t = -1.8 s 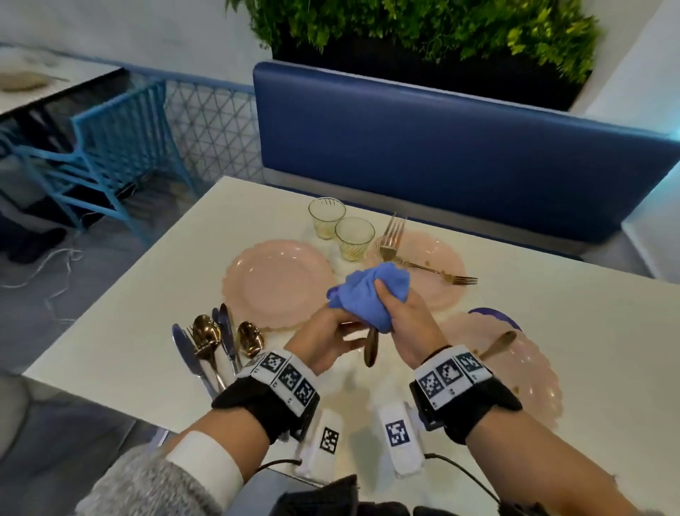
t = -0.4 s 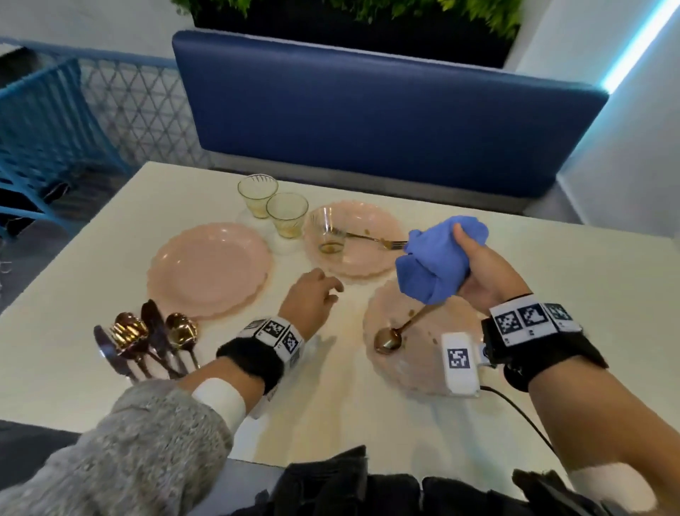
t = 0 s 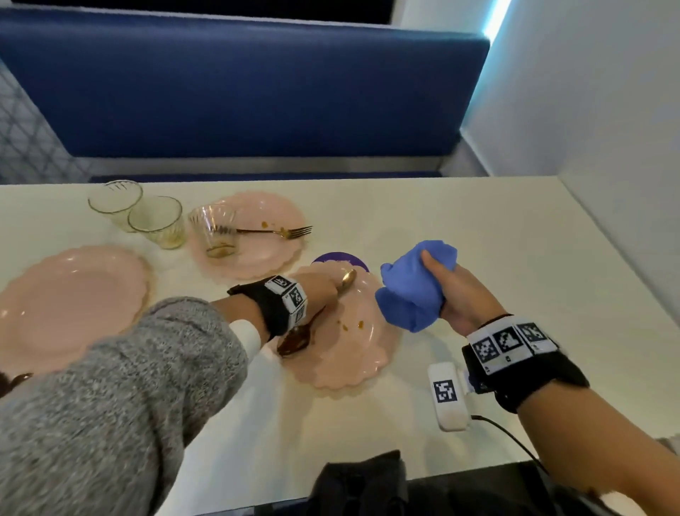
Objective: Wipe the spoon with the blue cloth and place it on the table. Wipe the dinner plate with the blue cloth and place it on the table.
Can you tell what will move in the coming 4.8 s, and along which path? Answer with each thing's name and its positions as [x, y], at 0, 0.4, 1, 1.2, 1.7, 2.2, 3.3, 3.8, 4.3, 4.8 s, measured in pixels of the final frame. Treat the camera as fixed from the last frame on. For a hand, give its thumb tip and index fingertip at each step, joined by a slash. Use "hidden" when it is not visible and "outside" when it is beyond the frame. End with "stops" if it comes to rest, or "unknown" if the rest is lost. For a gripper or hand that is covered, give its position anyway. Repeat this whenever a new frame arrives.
blue cloth: [414, 285] [409, 307] [325, 289] [285, 290] [179, 267] [41, 421] [263, 258] [369, 267] [253, 266] [111, 314]
gold spoon: [317, 314] [322, 328] [269, 318] [245, 313] [135, 321] outside [5, 438] [5, 438] [5, 438] hidden
pink scalloped plate: [338, 328] [338, 328] [338, 328] [338, 328] [338, 328] [338, 328] [338, 328] [337, 318] [289, 277] [164, 289]
left hand: [344, 297]/[356, 289] [318, 309]/[323, 301] [298, 318]/[298, 319] [249, 319]/[243, 324] [128, 352]/[133, 368] outside [148, 341]/[149, 358] [282, 309]/[279, 312] [208, 271]/[232, 278] [36, 290]/[79, 295]
right hand: [425, 252]/[407, 258] [415, 275]/[398, 281] [311, 274]/[321, 270] [275, 266]/[289, 263] [187, 242]/[187, 251] [11, 395]/[11, 396] [254, 239]/[268, 238] [378, 256]/[377, 243] [241, 314]/[225, 272] [106, 376]/[85, 355]

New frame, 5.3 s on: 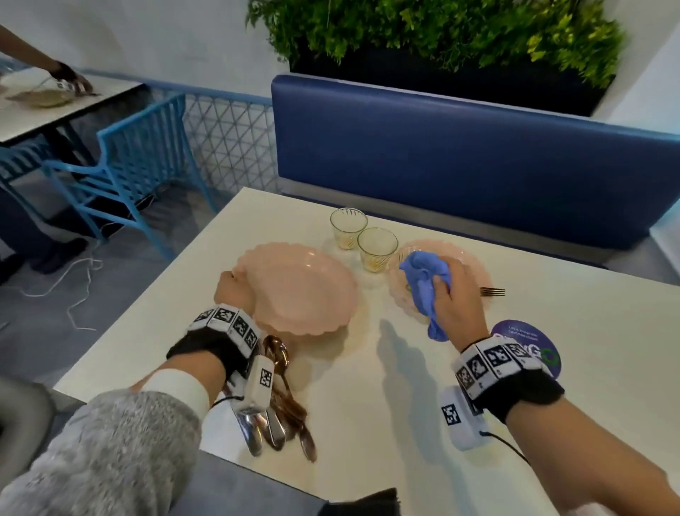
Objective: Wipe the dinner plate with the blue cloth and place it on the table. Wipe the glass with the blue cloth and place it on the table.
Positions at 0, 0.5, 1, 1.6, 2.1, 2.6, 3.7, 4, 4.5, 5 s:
blue cloth: [425, 285] [459, 296] [483, 323] [451, 296] [429, 331] [424, 350] [473, 375] [502, 375] [492, 356] [569, 334]
ribbed drinking glass: [377, 249] [377, 249] [375, 250] [419, 302] [432, 318] [422, 334] [460, 344] [464, 359] [514, 299] [458, 368]
left hand: [235, 267]/[236, 279] [340, 262]/[327, 235] [390, 260]/[375, 260] [443, 291]/[434, 277] [430, 285]/[445, 303] [426, 300]/[429, 316] [459, 313]/[451, 324] [476, 329]/[476, 351] [537, 303]/[497, 271] [476, 404]/[446, 339]
right hand: [435, 276]/[428, 284] [473, 280]/[469, 281] [495, 310]/[490, 299] [455, 281]/[456, 259] [426, 358]/[417, 341] [417, 378]/[416, 330] [444, 377]/[430, 340] [468, 347]/[477, 359] [519, 308]/[491, 293] [590, 303]/[551, 303]

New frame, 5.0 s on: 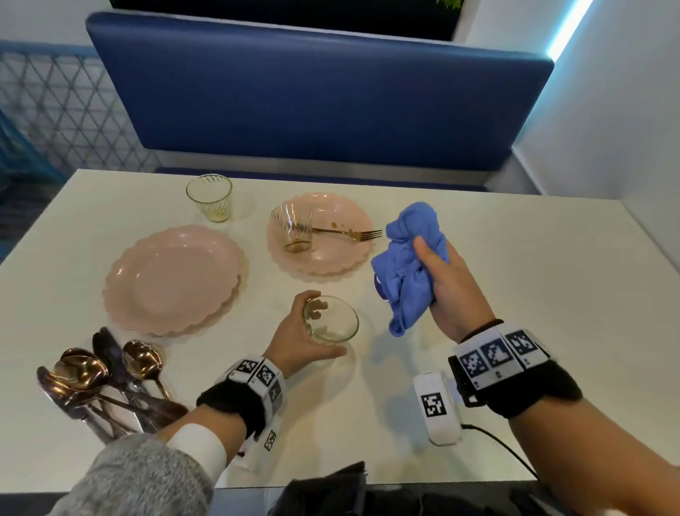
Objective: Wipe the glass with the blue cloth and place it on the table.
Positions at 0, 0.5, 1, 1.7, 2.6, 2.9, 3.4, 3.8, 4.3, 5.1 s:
blue cloth: [409, 266] [390, 265] [391, 250] [286, 226] [238, 234] [243, 253] [285, 150] [334, 269] [343, 259] [354, 246]
ribbed drinking glass: [329, 321] [335, 351] stops
ribbed drinking glass: [293, 227] [293, 227] [300, 220] [289, 216] [242, 212] [244, 227] [284, 203] [323, 188] [305, 275] [313, 315]
left hand: [348, 351]/[322, 295] [299, 304]/[297, 269] [318, 233]/[273, 205] [273, 193]/[300, 214] [208, 169]/[221, 187] [207, 189]/[231, 213] [287, 158]/[299, 166] [352, 195]/[297, 154] [322, 301]/[294, 247] [230, 196]/[179, 170]
right hand: [414, 233]/[398, 238] [384, 234]/[378, 253] [383, 222]/[378, 238] [287, 250]/[291, 248] [211, 256]/[197, 217] [213, 271]/[202, 242] [275, 156]/[281, 151] [356, 172]/[299, 197] unknown

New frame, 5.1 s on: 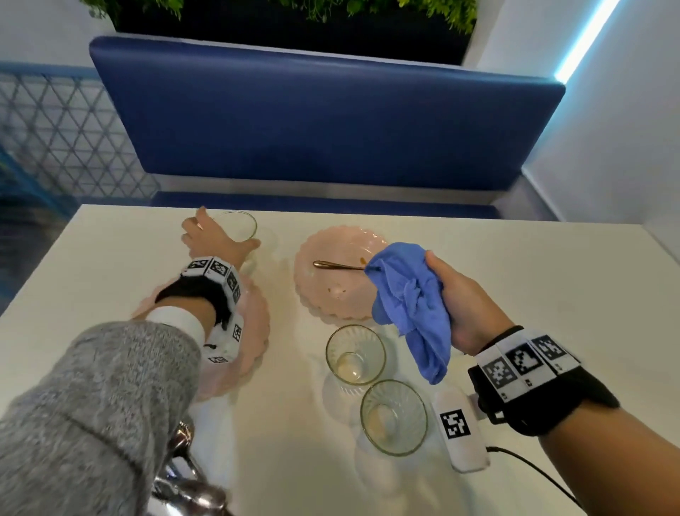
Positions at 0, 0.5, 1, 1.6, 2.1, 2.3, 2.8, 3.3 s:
blue cloth: [411, 303] [399, 316] [330, 318] [322, 357] [320, 354] [346, 396] [408, 366] [381, 355]
ribbed drinking glass: [236, 232] [253, 228] [309, 333] [311, 359] [314, 359] [330, 363] [366, 393] [387, 366]
left hand: [256, 238]/[201, 211] [271, 243]/[226, 200] [286, 283]/[310, 302] [289, 323]/[312, 338] [289, 310]/[312, 340] [307, 321]/[309, 347] [373, 346]/[400, 347] [449, 385]/[363, 364]
right hand: [428, 254]/[393, 264] [397, 264]/[384, 281] [323, 309]/[320, 300] [300, 423]/[290, 378] [319, 407]/[287, 384] [312, 423]/[289, 377] [359, 370]/[343, 350] [399, 290]/[330, 325]

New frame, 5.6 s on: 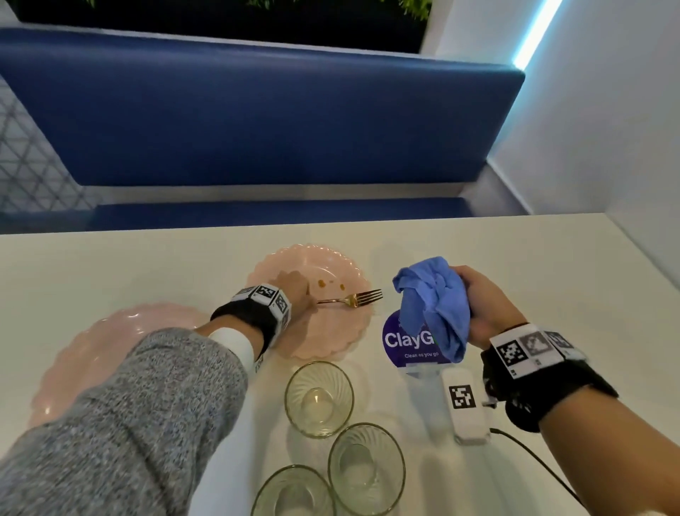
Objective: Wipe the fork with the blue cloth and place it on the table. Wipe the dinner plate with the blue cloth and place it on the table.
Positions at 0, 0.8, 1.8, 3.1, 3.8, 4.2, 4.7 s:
blue cloth: [433, 303] [353, 299] [290, 265] outside [273, 290] [360, 245] [340, 245]
pink scalloped plate: [310, 301] [310, 301] [310, 301] [310, 301] [310, 301] [310, 301] [283, 281]
gold fork: [335, 301] [306, 289] [295, 287] outside outside hidden hidden
left hand: [314, 309]/[304, 309] [294, 303]/[295, 310] [284, 321]/[300, 334] outside [123, 501]/outside [244, 314]/[244, 330] [212, 266]/[221, 273]
right hand: [443, 274]/[417, 276] [344, 262]/[335, 280] [283, 238]/[274, 248] outside [244, 269]/[238, 270] [343, 234]/[340, 219] [343, 242]/[329, 240]

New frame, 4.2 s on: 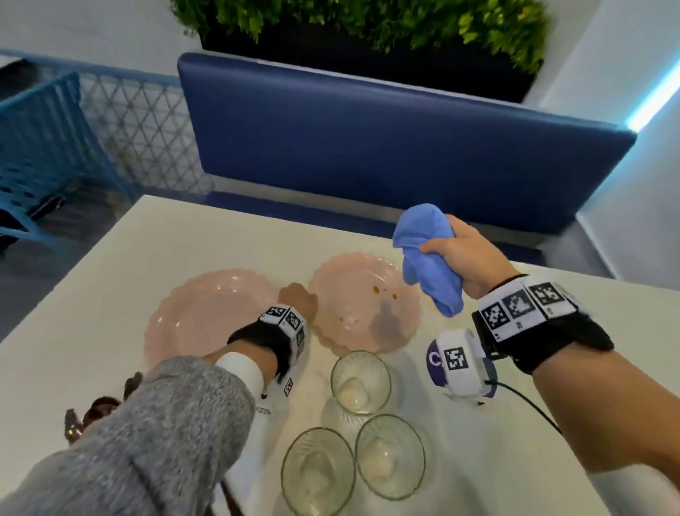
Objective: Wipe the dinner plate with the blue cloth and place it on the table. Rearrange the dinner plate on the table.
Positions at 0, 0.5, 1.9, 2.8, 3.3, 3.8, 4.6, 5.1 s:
blue cloth: [428, 255] [409, 254] [265, 197] [276, 283] [253, 362] [122, 381] outside outside
pink scalloped plate: [363, 304] [352, 275] [225, 255] [215, 318] [201, 338] [201, 338] [201, 338] hidden
left hand: [312, 296]/[308, 310] [298, 249]/[302, 257] [139, 210]/[179, 222] [142, 321]/[140, 323] [254, 331]/[245, 294] unknown
right hand: [415, 242]/[416, 229] [412, 252]/[400, 249] [233, 209]/[242, 183] [269, 232]/[274, 237] [246, 315]/[242, 319] unknown

